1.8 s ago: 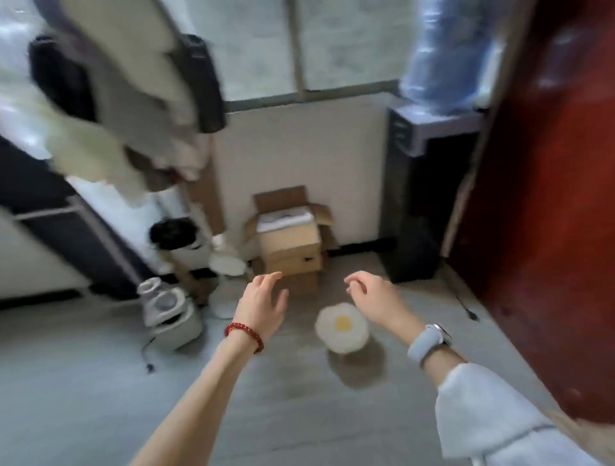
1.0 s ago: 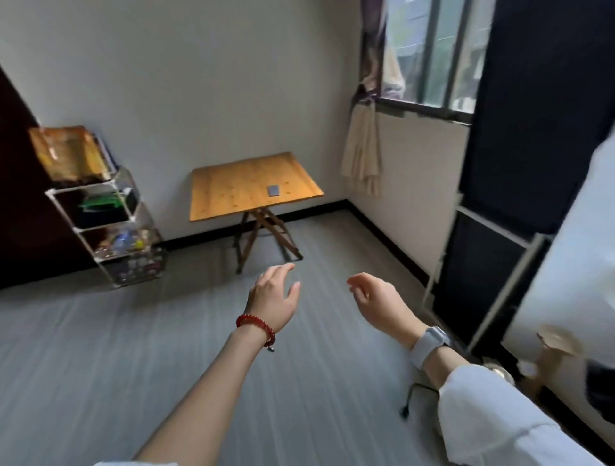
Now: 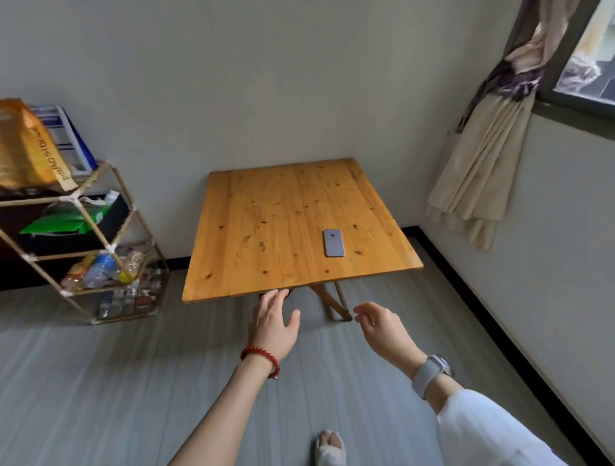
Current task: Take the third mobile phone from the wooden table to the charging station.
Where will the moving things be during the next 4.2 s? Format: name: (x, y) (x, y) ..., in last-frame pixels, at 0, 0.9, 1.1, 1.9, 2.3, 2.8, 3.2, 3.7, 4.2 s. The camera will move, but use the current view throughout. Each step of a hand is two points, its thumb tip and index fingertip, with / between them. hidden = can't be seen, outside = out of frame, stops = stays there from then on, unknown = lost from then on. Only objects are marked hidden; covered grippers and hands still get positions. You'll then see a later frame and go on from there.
silver iPhone: (333, 243) (332, 238) (333, 242) (403, 305) outside hidden hidden hidden hidden
left hand: (296, 308)/(286, 288) (301, 252)/(298, 235) (305, 255)/(300, 234) (383, 269)/(386, 261) outside unknown
right hand: (364, 313)/(354, 311) (326, 244)/(341, 241) (327, 251)/(344, 243) (406, 309)/(409, 311) outside unknown

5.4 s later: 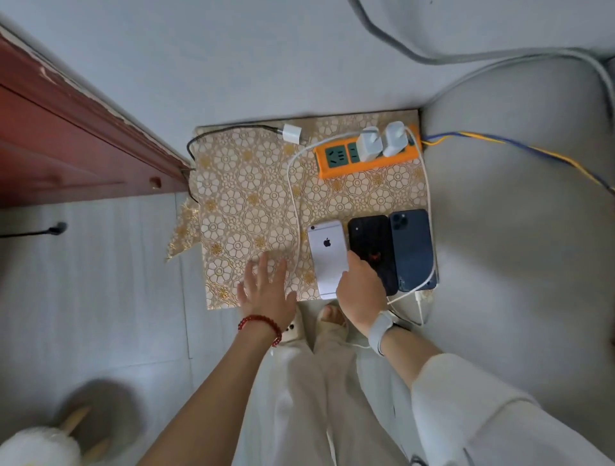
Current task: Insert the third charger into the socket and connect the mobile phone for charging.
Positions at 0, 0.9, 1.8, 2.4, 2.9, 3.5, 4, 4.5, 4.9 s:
small white charger plug: (291, 134) (287, 150) (309, 207) (428, 176) (397, 107) (346, 146) (347, 148) (344, 151) (341, 153)
black multi-head charging cable: (207, 134) (210, 151) (246, 219) (312, 144) (304, 137) (304, 198) (280, 164) (278, 160) (274, 160)
left hand: (292, 289)/(281, 258) (275, 156)/(270, 141) (261, 213)/(267, 221) (301, 170)/(299, 156) (297, 143)/(288, 144) (295, 203)/(296, 212) (269, 169)/(282, 190) (267, 164)/(277, 185) (264, 164)/(274, 184)
right hand: (349, 275)/(343, 257) (340, 192)/(333, 187) (305, 223)/(302, 192) (413, 181)/(422, 165) (380, 117)/(384, 103) (359, 142)/(345, 138) (351, 139)/(347, 133) (350, 146)/(345, 140) (350, 143)/(342, 142)

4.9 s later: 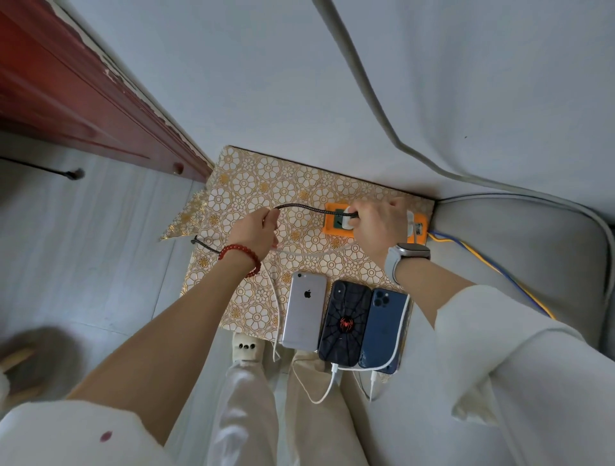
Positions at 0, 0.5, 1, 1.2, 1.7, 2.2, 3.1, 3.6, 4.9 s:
black multi-head charging cable: (284, 206) (253, 264) (188, 317) (124, 378) (103, 395) (129, 403) (89, 452) (107, 429) (169, 424)
left hand: (274, 207)/(276, 228) (238, 278)/(233, 280) (145, 358)/(140, 363) (124, 410)/(124, 420) (50, 359)/(68, 345) (148, 447)/outside (17, 407)/(6, 430) (110, 418)/(113, 436) (119, 436)/(145, 420)
right hand: (359, 214)/(353, 210) (348, 231)/(348, 201) (278, 374)/(267, 355) (218, 435)/(205, 394) (226, 453)/outside (181, 378)/(174, 361) outside outside (245, 459)/outside

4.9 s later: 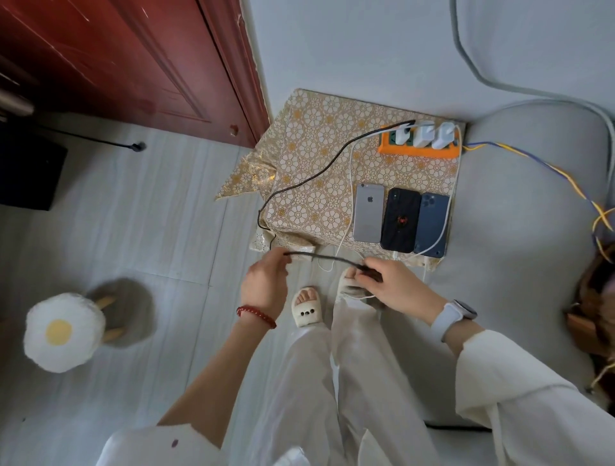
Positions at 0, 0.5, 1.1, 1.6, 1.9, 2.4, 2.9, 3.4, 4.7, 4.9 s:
silver iPhone: (369, 212) (369, 212) (369, 212) (369, 212) (369, 212) (369, 212) (369, 212) (379, 206) stops
black multi-head charging cable: (303, 254) (289, 230) (346, 250) (344, 243) (341, 275) (359, 283) (362, 255) (376, 251) stops
left hand: (271, 261)/(284, 255) (292, 257)/(291, 260) (333, 249)/(339, 264) (332, 254)/(341, 258) (332, 275)/(334, 287) (323, 271)/(325, 276) (352, 235)/(352, 230) (366, 223)/(367, 226) stops
right hand: (357, 274)/(364, 284) (376, 251)/(378, 255) (371, 243)/(374, 217) (363, 227)/(357, 220) (361, 251)/(360, 255) (364, 296)/(357, 296) (387, 223)/(382, 230) (397, 223)/(388, 228) (377, 237)/(375, 234) (374, 235)/(373, 236)

